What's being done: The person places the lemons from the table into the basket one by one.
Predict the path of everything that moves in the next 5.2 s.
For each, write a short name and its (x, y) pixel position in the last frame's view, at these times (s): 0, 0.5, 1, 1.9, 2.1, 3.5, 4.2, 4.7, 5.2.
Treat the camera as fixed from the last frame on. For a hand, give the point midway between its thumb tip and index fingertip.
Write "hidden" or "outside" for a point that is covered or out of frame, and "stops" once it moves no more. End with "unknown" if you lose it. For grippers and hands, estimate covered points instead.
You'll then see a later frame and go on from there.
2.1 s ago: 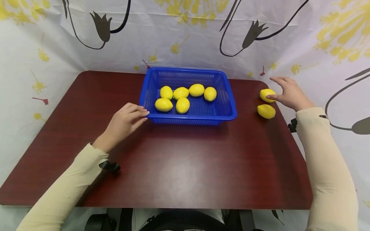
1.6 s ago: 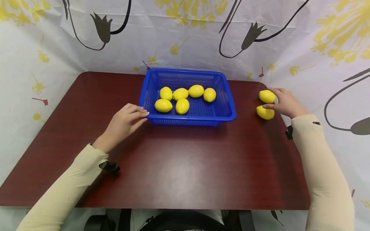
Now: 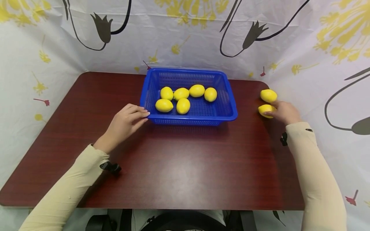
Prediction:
yellow lemon: (267, 111) (265, 110) (264, 110) (266, 107) (267, 105) (265, 92) (254, 81) (242, 78) (231, 77)
right hand: (270, 111) (266, 110) (266, 110) (268, 107) (268, 106) (265, 92) (254, 82) (242, 80) (231, 80)

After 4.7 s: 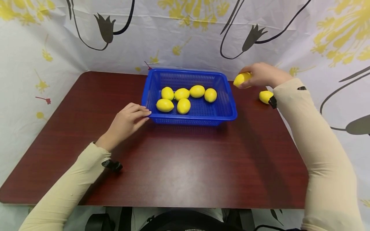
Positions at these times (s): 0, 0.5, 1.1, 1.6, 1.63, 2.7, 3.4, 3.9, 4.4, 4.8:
yellow lemon: (242, 80) (231, 78) (218, 77) (208, 77) (208, 77) (199, 86) (195, 92) (194, 95) (194, 97) (193, 99)
right hand: (242, 81) (231, 81) (218, 79) (209, 79) (209, 79) (200, 87) (196, 93) (195, 96) (195, 98) (194, 100)

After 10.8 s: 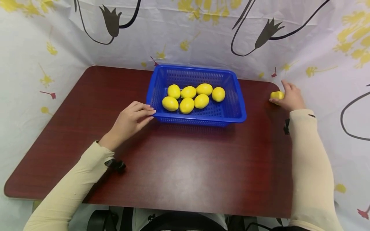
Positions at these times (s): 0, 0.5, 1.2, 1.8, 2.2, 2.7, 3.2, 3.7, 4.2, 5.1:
yellow lemon: (278, 97) (277, 97) (277, 99) (276, 101) (276, 101) (277, 101) (277, 101) (280, 96) (281, 93) (277, 86)
right hand: (280, 88) (276, 94) (276, 98) (277, 99) (277, 100) (279, 99) (279, 99) (282, 95) (283, 91) (278, 84)

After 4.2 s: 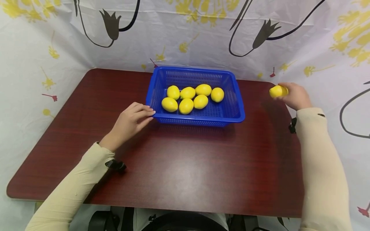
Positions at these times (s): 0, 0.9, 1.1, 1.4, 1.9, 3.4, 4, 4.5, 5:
yellow lemon: (279, 92) (274, 85) (273, 83) (268, 82) (262, 80) (234, 80) (224, 77) (213, 73) (207, 73)
right hand: (281, 90) (276, 83) (274, 82) (270, 80) (264, 79) (234, 80) (225, 77) (214, 73) (208, 73)

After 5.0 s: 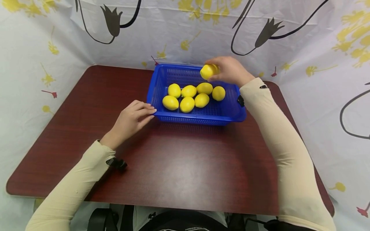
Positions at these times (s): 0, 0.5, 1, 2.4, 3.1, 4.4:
yellow lemon: (209, 72) (204, 76) (201, 83) (199, 92) (199, 97) (199, 98)
right hand: (210, 72) (205, 77) (202, 84) (200, 92) (200, 96) (200, 97)

